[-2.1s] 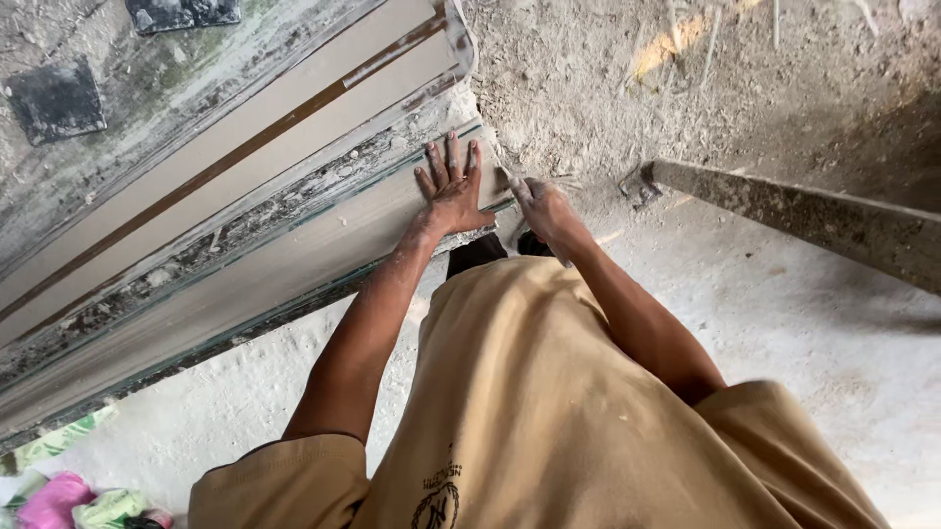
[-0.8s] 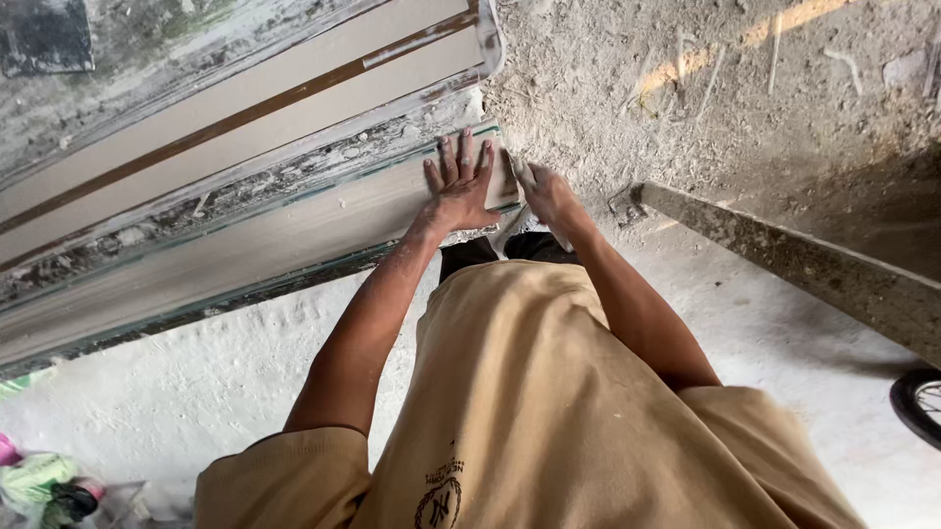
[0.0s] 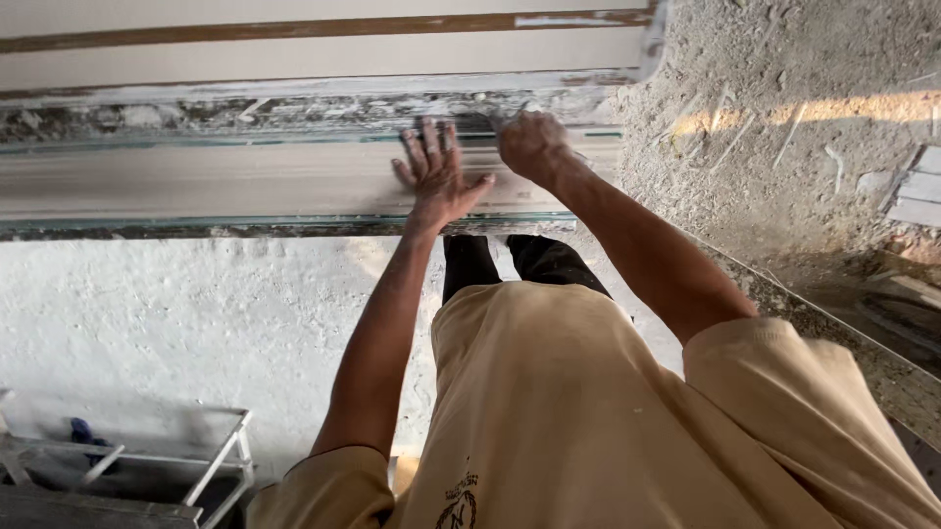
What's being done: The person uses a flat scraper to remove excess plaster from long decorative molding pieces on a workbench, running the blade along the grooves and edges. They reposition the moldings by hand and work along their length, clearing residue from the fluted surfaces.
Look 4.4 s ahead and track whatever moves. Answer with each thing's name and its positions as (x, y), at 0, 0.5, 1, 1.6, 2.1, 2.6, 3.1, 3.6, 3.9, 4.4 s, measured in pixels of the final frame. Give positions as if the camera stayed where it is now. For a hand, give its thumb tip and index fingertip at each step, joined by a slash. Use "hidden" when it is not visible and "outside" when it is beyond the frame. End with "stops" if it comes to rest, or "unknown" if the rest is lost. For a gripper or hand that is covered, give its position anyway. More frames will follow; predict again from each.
flat metal scraper: (488, 119) (758, 187) (484, 135) (467, 132) (547, 132) (604, 145) (587, 184) (426, 142) (571, 158) (551, 119)
left hand: (502, 176)/(447, 115) (505, 192)/(470, 129) (447, 162)/(456, 136) (438, 142)/(449, 122) (522, 143)/(528, 123) (592, 147)/(595, 133) (465, 241)/(466, 211) (412, 218)/(363, 151) (417, 205)/(369, 141) (413, 196)/(359, 134)
right hand: (507, 132)/(494, 104) (746, 205)/(746, 177) (544, 156)/(554, 139) (558, 240)/(582, 238) (560, 266)/(581, 265) (589, 261)/(601, 258) (580, 183)/(572, 181) (452, 153)/(448, 130) (577, 164)/(586, 154) (587, 137)/(587, 128)

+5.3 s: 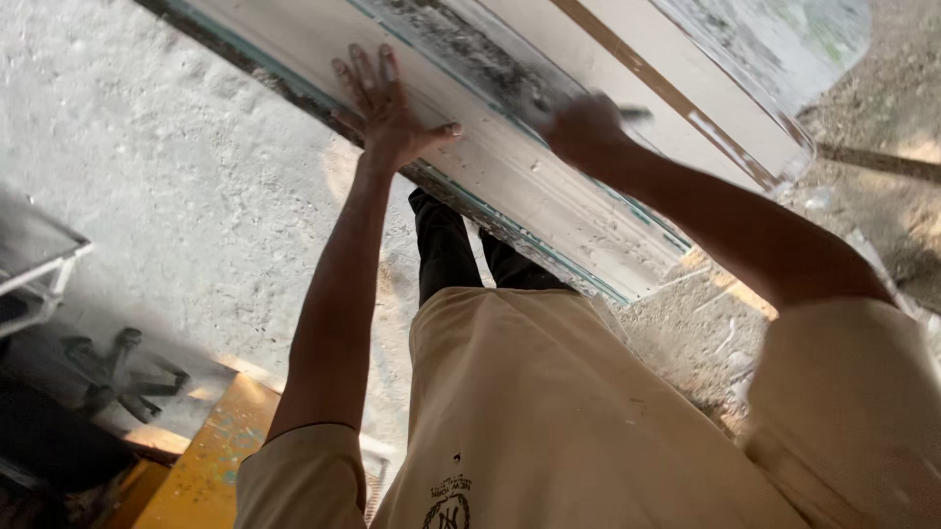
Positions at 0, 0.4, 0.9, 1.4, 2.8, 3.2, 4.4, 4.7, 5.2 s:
flat metal scraper: (547, 106) (604, 140) outside outside outside hidden outside outside outside
left hand: (462, 131)/(378, 41) (404, 84)/outside (410, 72)/outside (421, 87)/outside outside outside outside outside outside
right hand: (552, 120)/(522, 96) (598, 147)/(571, 119) outside outside outside unknown

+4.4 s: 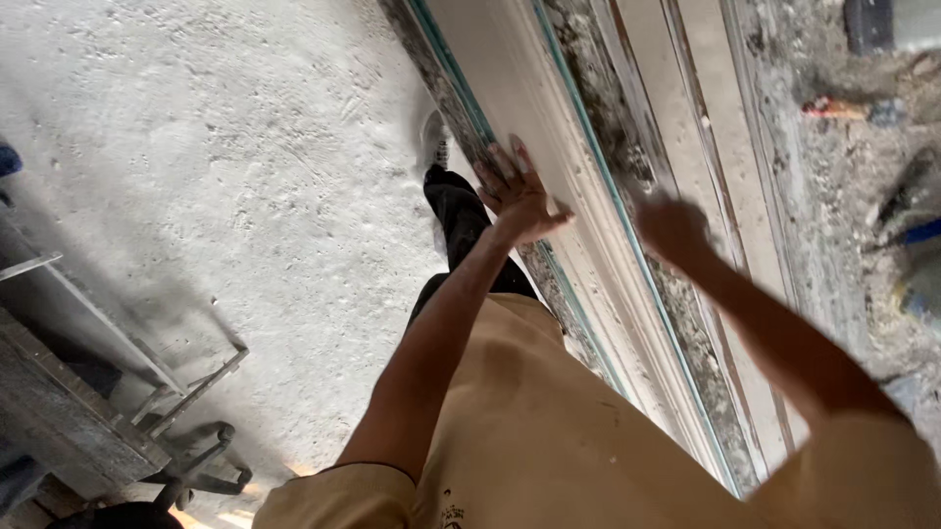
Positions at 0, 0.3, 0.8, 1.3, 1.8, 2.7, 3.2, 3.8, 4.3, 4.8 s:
flat metal scraper: (637, 191) outside outside outside (599, 125) (599, 163) (607, 155) (596, 131) (599, 122) (582, 55)
left hand: (577, 211)/(516, 140) (575, 227)/(519, 152) outside outside outside unknown
right hand: (642, 201)/(627, 165) outside (576, 1)/outside outside (586, 145)/(600, 106) (586, 178)/(607, 152) (595, 183)/(604, 153) (586, 161)/(595, 124) (586, 121)/(597, 87) (587, 66)/(590, 60)

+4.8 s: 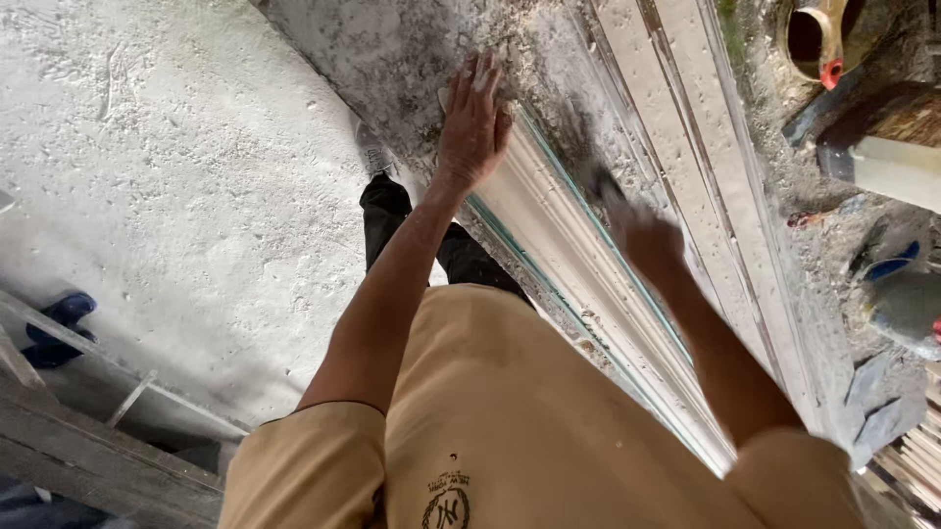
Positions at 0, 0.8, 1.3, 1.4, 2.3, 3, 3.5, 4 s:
flat metal scraper: (607, 191) (550, 78) (537, 69) (500, 11) (561, 28) (582, 210) (571, 243) (608, 253)
left hand: (508, 98)/(502, 57) (505, 87)/(495, 47) (504, 91)/(495, 52) (502, 91)/(492, 51) (510, 101)/(499, 62) (525, 133)/(531, 109) (496, 227)/(477, 169) (495, 230)/(462, 156)
right hand: (614, 203)/(613, 192) (565, 99)/(559, 80) (550, 89)/(540, 62) (524, 41)/(521, 23) (555, 73)/(565, 42) (588, 230)/(583, 207) (580, 267)/(584, 251) (633, 271)/(626, 265)

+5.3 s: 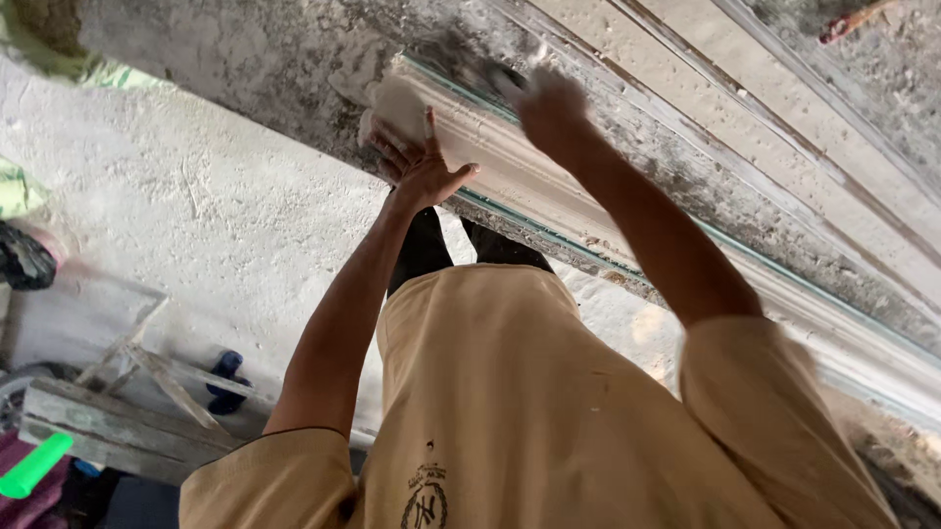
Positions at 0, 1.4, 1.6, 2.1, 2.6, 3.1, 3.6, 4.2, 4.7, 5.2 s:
flat metal scraper: (503, 79) (374, 139) (461, 178) (456, 166) (420, 168) (379, 196) (380, 182) (376, 168) (382, 171) (382, 155)
left hand: (480, 168)/(422, 107) (334, 110)/(335, 98) (337, 113)/(334, 98) (354, 118)/(350, 100) (366, 66)/(372, 42) (387, 149)/(393, 127) (387, 149)/(382, 140) (391, 142)/(388, 138) (391, 136)/(388, 132) (401, 130)/(400, 123)
right hand: (525, 87)/(491, 63) (401, 163)/(403, 154) (456, 182)/(459, 176) (457, 195)/(461, 177) (417, 189)/(423, 166) (380, 188)/(374, 190) (380, 173)/(383, 176) (377, 142)/(385, 149) (379, 152)/(381, 161) (379, 151)/(384, 148)

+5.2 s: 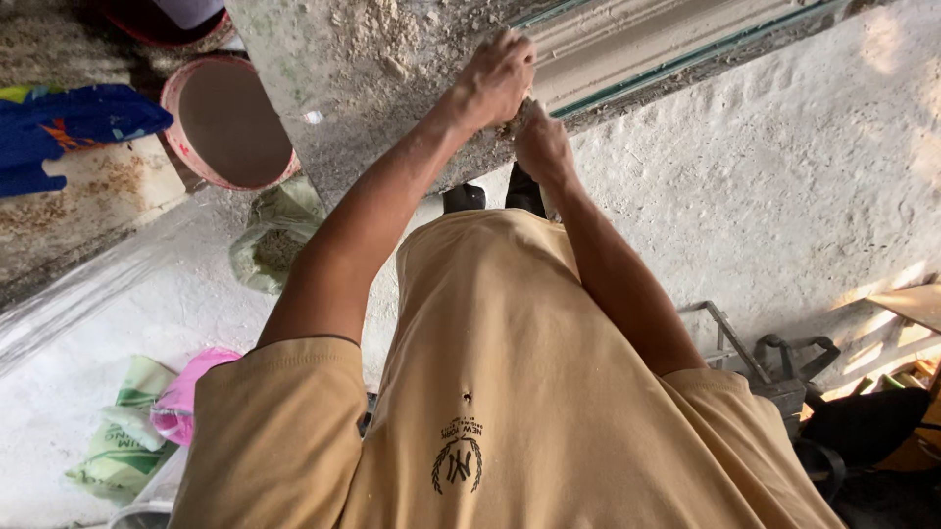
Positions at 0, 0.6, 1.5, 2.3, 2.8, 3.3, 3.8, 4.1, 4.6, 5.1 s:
flat metal scraper: (526, 112) (522, 92) (540, 91) (535, 97) (540, 80) (545, 78) (559, 71) (561, 74) (554, 93) (560, 63)
left hand: (523, 77)/(516, 75) (544, 40)/(538, 43) (564, 57)/(589, 29) (557, 50)/(580, 24) (564, 55)/(583, 27) (570, 58)/(585, 42) (609, 52)/(598, 51) (623, 37)/(613, 40) (526, 48)/(524, 34) (516, 51)/(525, 22)
right hand: (523, 109)/(522, 105) (512, 101)/(514, 65) (523, 104)/(532, 97) (524, 85)/(539, 71) (500, 75)/(521, 69) (516, 84)/(524, 77) (518, 73)/(535, 50) (520, 72)/(534, 55) (518, 96)/(527, 92) (490, 9)/(502, 25)

